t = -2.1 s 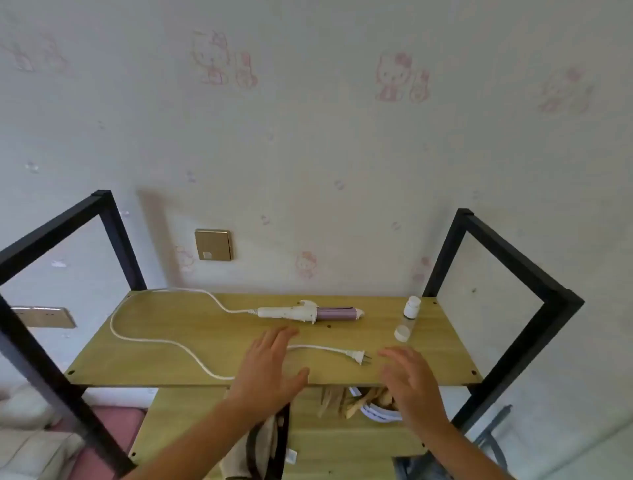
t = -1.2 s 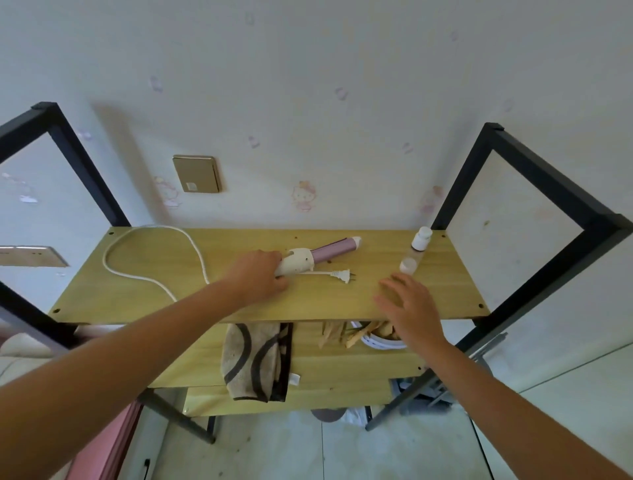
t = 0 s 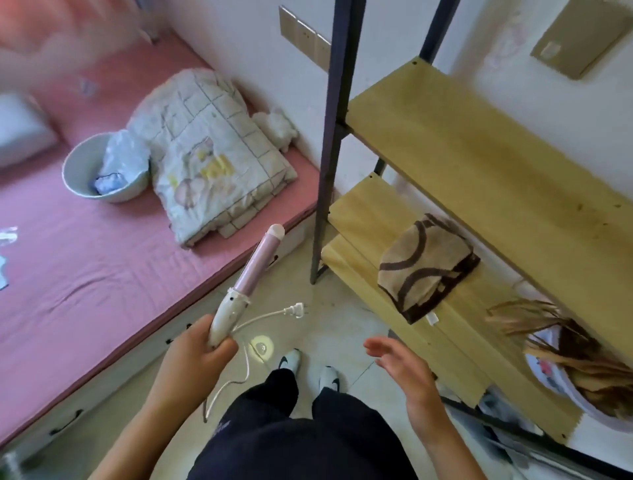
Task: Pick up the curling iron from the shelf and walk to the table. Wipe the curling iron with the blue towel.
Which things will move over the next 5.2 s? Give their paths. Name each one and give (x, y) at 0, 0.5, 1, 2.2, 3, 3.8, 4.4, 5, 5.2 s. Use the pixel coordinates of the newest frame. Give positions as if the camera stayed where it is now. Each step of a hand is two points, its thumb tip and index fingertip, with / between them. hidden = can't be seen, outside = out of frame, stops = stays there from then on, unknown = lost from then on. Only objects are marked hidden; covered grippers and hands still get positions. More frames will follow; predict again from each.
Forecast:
white and pink curling iron: (235, 302) (11, 468) outside hidden hidden hidden outside outside outside
left hand: (231, 342)/(222, 347) outside outside unknown
right hand: (378, 354)/(364, 340) (233, 387)/(217, 367) outside outside unknown

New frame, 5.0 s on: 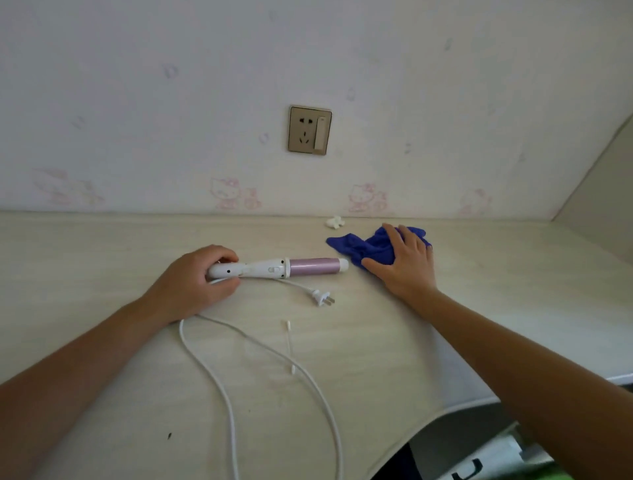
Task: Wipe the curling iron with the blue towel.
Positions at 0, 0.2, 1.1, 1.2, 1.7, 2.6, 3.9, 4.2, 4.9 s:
white and pink curling iron: (277, 268) (278, 268) (256, 208) (249, 206) (251, 205) (257, 186) (239, 175) (246, 174) (239, 180)
blue towel: (378, 244) (374, 242) (296, 235) (285, 226) (281, 232) (276, 226) (260, 233) (268, 219) (266, 225)
left hand: (236, 282)/(237, 266) (245, 284)/(244, 265) (231, 228)/(239, 245) (227, 230)/(244, 241) (229, 230)/(241, 242) (232, 206)/(245, 235) (225, 207)/(236, 219) (233, 191)/(247, 217) (227, 195)/(250, 196)
right hand: (366, 258)/(384, 230) (371, 254)/(379, 245) (276, 212)/(275, 189) (266, 211)/(266, 187) (259, 211)/(259, 191) (265, 194)/(265, 177) (241, 230)/(233, 216) (255, 205)/(250, 195) (250, 214)/(243, 204)

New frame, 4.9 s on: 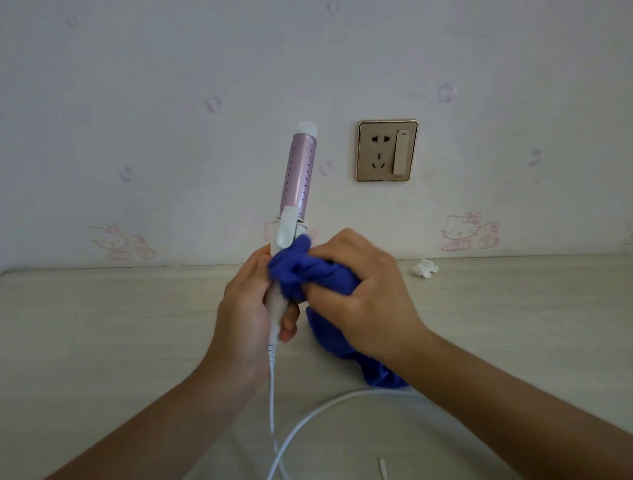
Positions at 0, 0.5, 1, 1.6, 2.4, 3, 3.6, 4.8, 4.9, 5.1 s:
white and pink curling iron: (290, 233) (288, 236) (281, 238) (268, 242) (282, 255) (273, 256) (267, 261) (279, 272) (268, 271) (266, 269)
blue towel: (329, 292) (330, 290) (317, 301) (308, 315) (320, 297) (301, 319) (299, 321) (316, 300) (300, 323) (302, 312)
left hand: (274, 254)/(305, 254) (289, 258)/(314, 263) (270, 255)/(305, 257) (262, 238)/(282, 271) (277, 244)/(307, 252) (264, 251)/(295, 259) (274, 258)/(295, 271) (271, 244)/(303, 261) (261, 241)/(288, 275) (274, 238)/(305, 268)
right hand: (306, 284)/(296, 268) (306, 287)/(296, 268) (295, 305)/(282, 282) (282, 322)/(264, 296) (303, 286)/(288, 263) (280, 328)/(264, 304) (279, 327)/(262, 305) (299, 292)/(285, 271) (275, 331)/(264, 312) (287, 312)/(273, 290)

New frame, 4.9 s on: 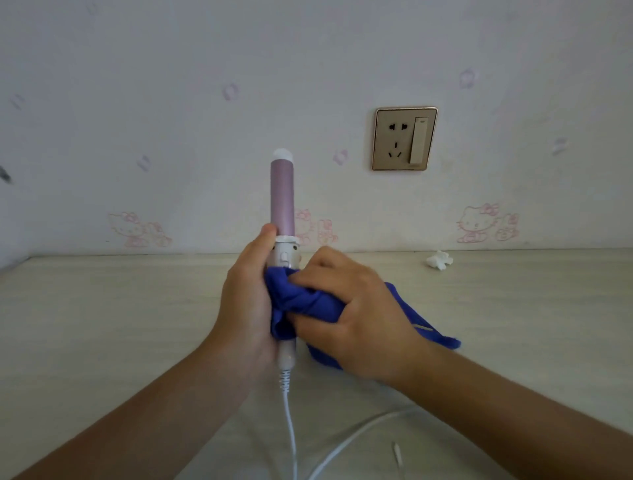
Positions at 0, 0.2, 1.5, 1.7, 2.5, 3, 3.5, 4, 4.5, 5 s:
white and pink curling iron: (285, 257) (284, 255) (274, 245) (284, 245) (313, 287) (320, 283) (328, 276) (317, 267) (331, 264) (329, 269)
blue towel: (316, 309) (319, 298) (313, 312) (332, 289) (353, 298) (374, 279) (389, 274) (388, 273) (386, 276) (367, 285)
left hand: (278, 227)/(305, 261) (292, 224)/(322, 254) (258, 216)/(308, 253) (268, 219)/(323, 235) (309, 266)/(324, 294) (313, 251)/(338, 300) (361, 298)/(334, 283) (343, 269)/(329, 259) (334, 259)/(338, 263) (305, 249)/(335, 266)
right hand: (292, 316)/(281, 297) (304, 298)/(291, 275) (293, 318)/(280, 299) (318, 277)/(306, 255) (334, 249)/(323, 226) (369, 207)/(359, 190) (387, 197)/(381, 178) (383, 209)/(373, 190) (379, 212)/(371, 196) (354, 235)/(346, 218)

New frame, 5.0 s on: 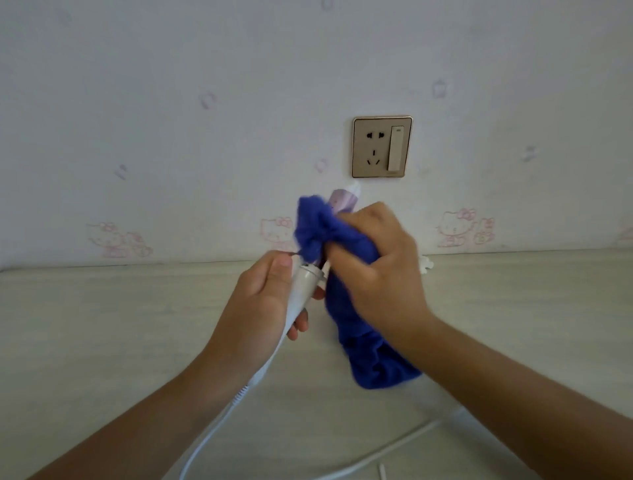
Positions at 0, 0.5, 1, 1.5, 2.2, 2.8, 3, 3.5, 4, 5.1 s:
white and pink curling iron: (307, 277) (299, 279) (292, 279) (294, 280) (302, 287) (291, 283) (295, 280) (290, 279) (295, 278) (297, 274)
blue towel: (344, 292) (336, 299) (330, 305) (336, 303) (362, 286) (334, 307) (358, 286) (358, 283) (360, 284) (345, 299)
left hand: (282, 257)/(313, 273) (279, 252)/(310, 255) (312, 287)/(297, 259) (311, 291)/(308, 263) (321, 296)/(305, 268) (315, 282)/(305, 257) (324, 285)/(305, 272) (290, 276)/(295, 269) (285, 263)/(293, 261) (322, 286)/(300, 268)
right hand: (330, 243)/(322, 226) (320, 255)/(306, 227) (312, 265)/(297, 243) (320, 256)/(304, 233) (355, 219)/(343, 195) (314, 262)/(298, 238) (349, 217)/(338, 189) (356, 213)/(344, 191) (355, 216)/(343, 192) (333, 245)/(320, 220)

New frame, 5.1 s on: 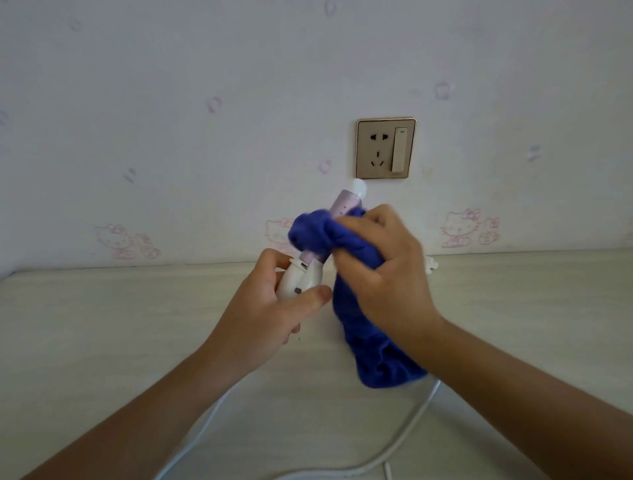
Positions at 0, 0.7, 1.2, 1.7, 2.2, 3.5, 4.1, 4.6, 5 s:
white and pink curling iron: (303, 275) (312, 290) (313, 285) (310, 283) (307, 279) (309, 274) (301, 272) (312, 276) (302, 269)
blue towel: (350, 300) (391, 271) (377, 286) (372, 288) (357, 302) (364, 289) (351, 302) (375, 281) (354, 300)
left hand: (327, 287)/(305, 269) (306, 279)/(315, 303) (302, 278)/(321, 293) (299, 271)/(312, 290) (295, 268)/(307, 288) (299, 265)/(315, 293) (286, 261)/(306, 287) (303, 267)/(318, 292) (289, 261)/(306, 290)
right hand: (338, 246)/(324, 222) (404, 185)/(398, 182) (360, 221)/(349, 213) (355, 224)/(351, 214) (330, 260)/(330, 253) (353, 225)/(345, 210) (324, 254)/(314, 238) (366, 207)/(361, 189) (329, 248)/(320, 232)

